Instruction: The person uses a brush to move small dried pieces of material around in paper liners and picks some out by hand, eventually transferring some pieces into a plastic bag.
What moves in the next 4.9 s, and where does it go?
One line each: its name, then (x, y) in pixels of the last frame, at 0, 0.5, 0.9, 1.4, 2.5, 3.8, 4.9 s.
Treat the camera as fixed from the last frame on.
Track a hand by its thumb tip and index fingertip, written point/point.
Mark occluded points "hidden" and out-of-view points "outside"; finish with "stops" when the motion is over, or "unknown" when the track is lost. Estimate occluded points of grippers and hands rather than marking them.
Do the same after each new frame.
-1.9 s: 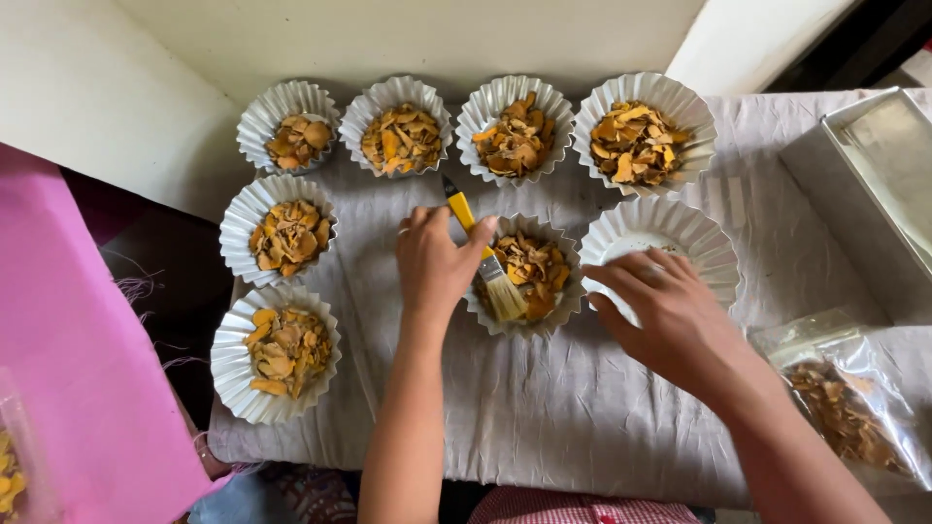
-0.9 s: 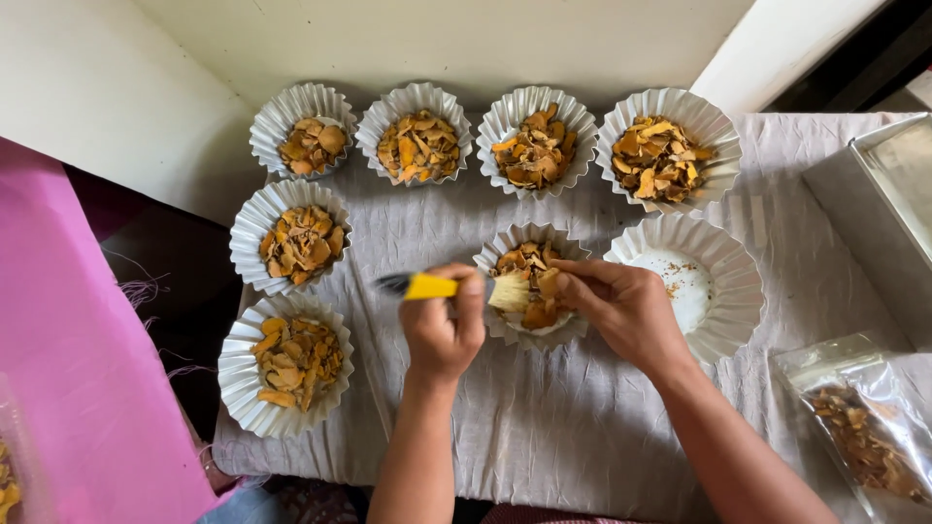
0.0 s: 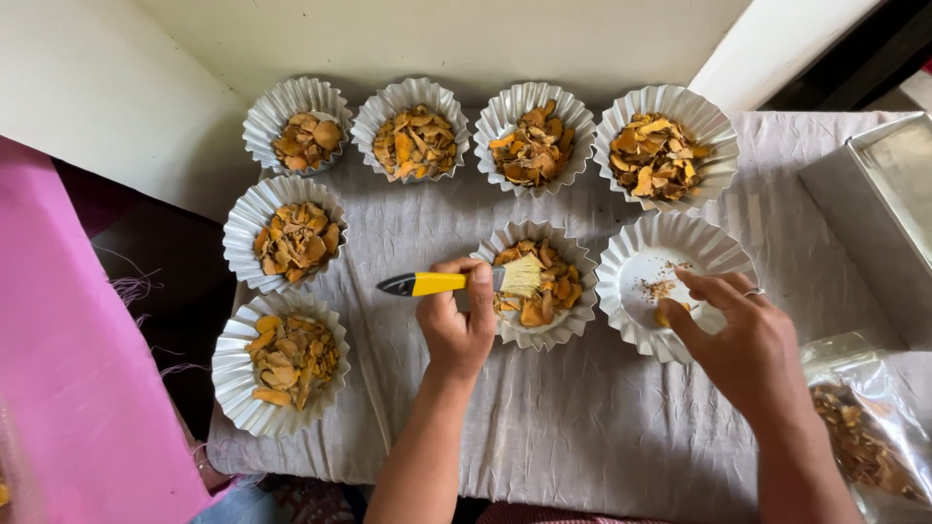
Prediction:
yellow-handled brush: (460, 281) (440, 279) (442, 280) (438, 276) (438, 286) (415, 293) (439, 281)
left hand: (478, 273)/(479, 268) (455, 267)/(455, 256) (456, 267)/(462, 256) (455, 268)/(460, 266) (463, 272)/(462, 262) (432, 280)/(426, 266) (458, 272)/(458, 263)
right hand: (667, 306)/(676, 274) (534, 288)/(533, 258) (551, 272)/(546, 255) (656, 296)/(658, 261) (533, 281)/(533, 256) (510, 274)/(511, 248) (669, 292)/(674, 273)

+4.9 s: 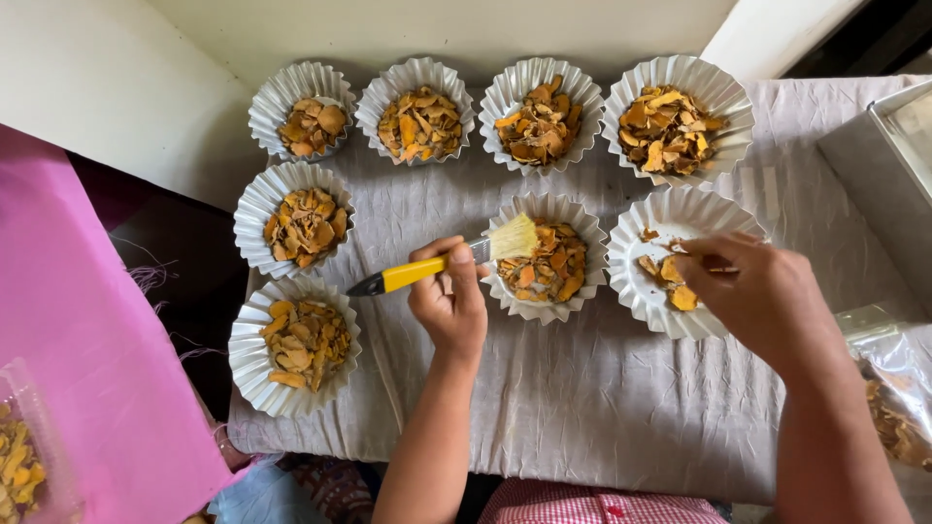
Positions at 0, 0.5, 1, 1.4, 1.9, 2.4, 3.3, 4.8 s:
yellow-handled brush: (443, 263) (439, 257) (477, 273) (453, 263) (438, 265) (475, 281) (451, 266) (450, 271)
dried reddish-orange slice: hidden hidden hidden hidden hidden (563, 242) (685, 267) (685, 267)
left hand: (461, 254)/(461, 245) (456, 246)/(455, 234) (492, 259)/(489, 247) (468, 254)/(466, 244) (454, 252)/(453, 239) (499, 261)/(490, 252) (471, 251)/(463, 240) (470, 255)/(464, 243)
right hand: (676, 268)/(681, 249) (545, 254)/(536, 242) (565, 250)/(559, 221) (634, 274)/(638, 248) (542, 261)/(544, 247) (573, 247)/(573, 229) (542, 269)/(549, 262) (547, 297)/(553, 281)

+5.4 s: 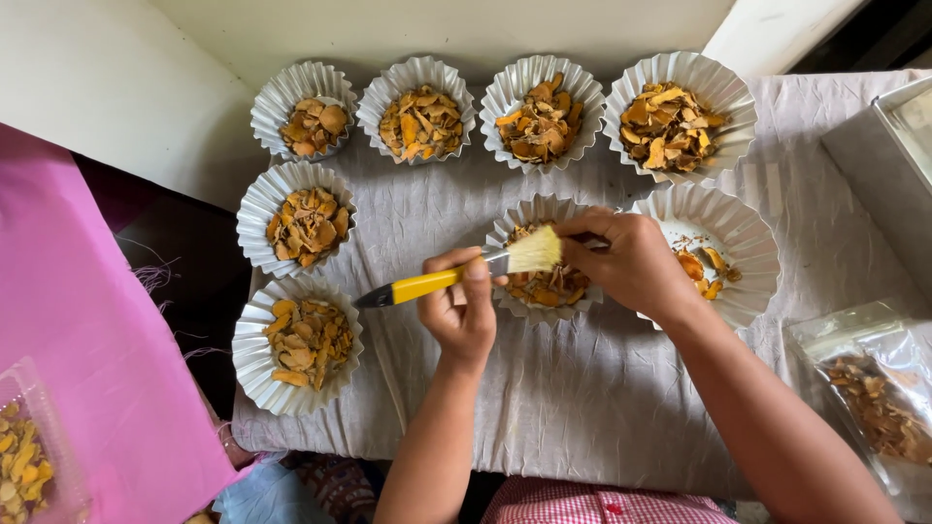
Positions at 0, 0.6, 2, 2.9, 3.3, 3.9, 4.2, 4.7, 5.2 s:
yellow-handled brush: (457, 274) (456, 262) (464, 257) (437, 260) (458, 268) (453, 255) (446, 255) (440, 259) (459, 263)
left hand: (484, 263)/(483, 250) (470, 252)/(472, 245) (479, 247)/(487, 243) (455, 248)/(457, 238) (478, 257)/(481, 247) (468, 247)/(474, 244) (458, 247)/(462, 240) (454, 248)/(451, 233) (475, 255)/(478, 241)
right hand: (557, 248)/(551, 236) (651, 265)/(653, 246) (604, 257)/(598, 231) (547, 271)/(547, 261) (563, 253)/(555, 235) (672, 267)/(659, 247) (643, 263)/(646, 229) (544, 259)/(550, 243) (557, 247)/(551, 231)

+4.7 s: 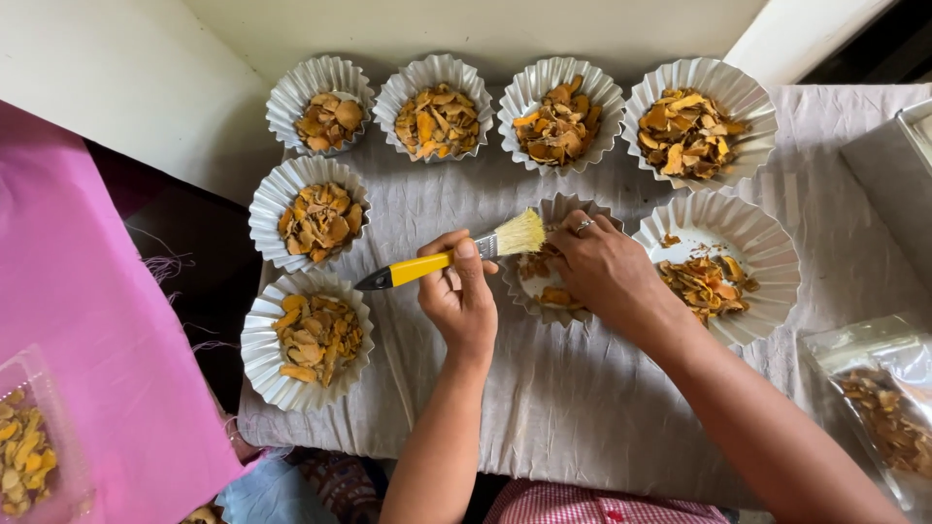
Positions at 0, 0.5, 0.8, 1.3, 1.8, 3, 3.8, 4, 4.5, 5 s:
yellow-handled brush: (451, 258) (470, 263) (460, 267) (461, 259) (452, 260) (475, 265) (453, 263) (449, 260) (458, 262) (459, 256)
left hand: (466, 247)/(463, 232) (487, 255)/(490, 241) (478, 256)/(485, 245) (475, 251)/(481, 247) (467, 248)/(471, 239) (487, 256)/(495, 249) (467, 249)/(470, 240) (463, 248)/(465, 239) (474, 251)/(482, 243) (477, 247)/(483, 240)
right hand: (553, 261)/(559, 245) (568, 249)/(562, 233) (584, 247)/(572, 237) (704, 286)/(699, 265) (589, 297)/(591, 256) (588, 249)/(575, 235) (561, 276)/(563, 235) (529, 280)/(547, 247) (558, 250)/(552, 235) (603, 244)/(597, 230)

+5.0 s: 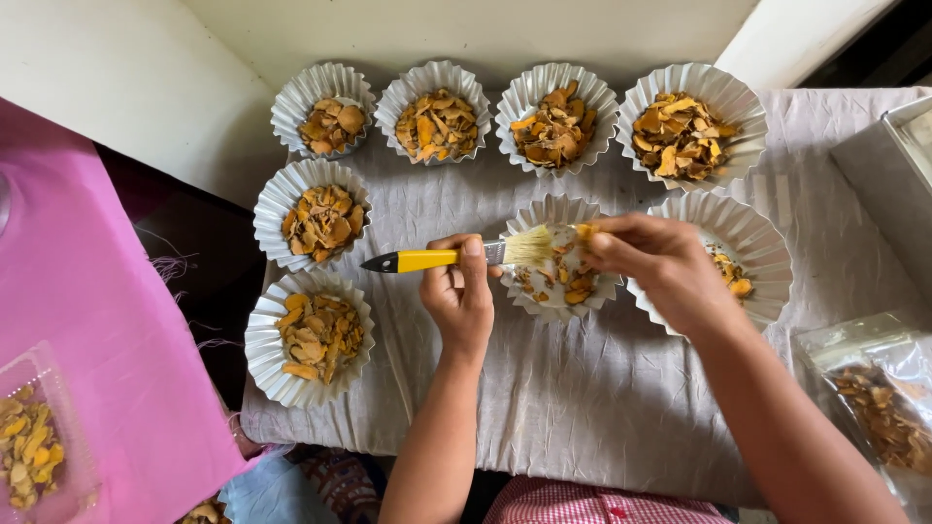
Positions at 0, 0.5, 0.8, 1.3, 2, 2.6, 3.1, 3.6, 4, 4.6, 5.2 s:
yellow-handled brush: (459, 255) (461, 257) (459, 260) (469, 262) (475, 260) (452, 251) (450, 244) (446, 246) (467, 257) (568, 269) (455, 258)
left hand: (476, 245)/(482, 239) (478, 247)/(483, 247) (478, 249)/(481, 243) (487, 247)/(486, 243) (487, 250)/(497, 249) (464, 241)/(471, 241) (460, 235)/(461, 221) (457, 238)/(456, 224) (476, 250)/(488, 245) (585, 269)/(574, 270) (479, 249)/(480, 243)
right hand: (598, 243)/(592, 229) (669, 281)/(670, 243) (576, 305)/(573, 275) (581, 279)/(583, 281) (573, 249)/(571, 239) (689, 290)/(688, 263) (533, 289)/(538, 261) (525, 282)/(527, 276) (582, 252)/(576, 241) (672, 281)/(667, 265) (592, 282)/(585, 253)

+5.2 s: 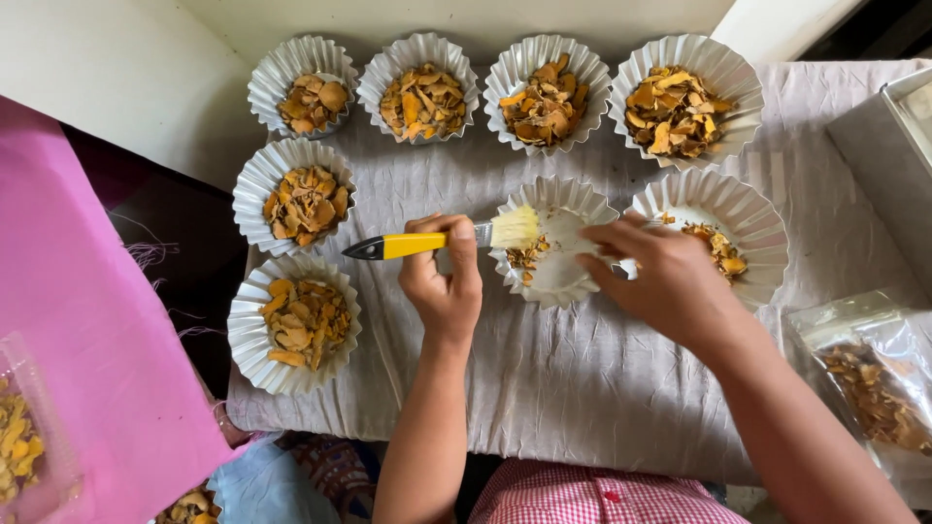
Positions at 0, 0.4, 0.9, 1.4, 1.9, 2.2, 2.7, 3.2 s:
yellow-handled brush: (443, 239) (432, 236) (451, 243) (437, 234) (427, 231) (430, 228) (442, 238) (413, 236)
left hand: (467, 228)/(468, 223) (450, 223)/(450, 214) (463, 228)/(475, 229) (449, 225)/(460, 223) (444, 221)/(446, 213) (446, 217)/(445, 207) (447, 224)/(462, 223) (417, 226)/(435, 225)
right hand: (583, 262)/(576, 233) (522, 258)/(525, 255) (549, 233)/(547, 226) (672, 252)/(667, 237) (554, 265)/(548, 233) (510, 270)/(511, 260) (550, 229)/(549, 225) (672, 258)/(672, 248)

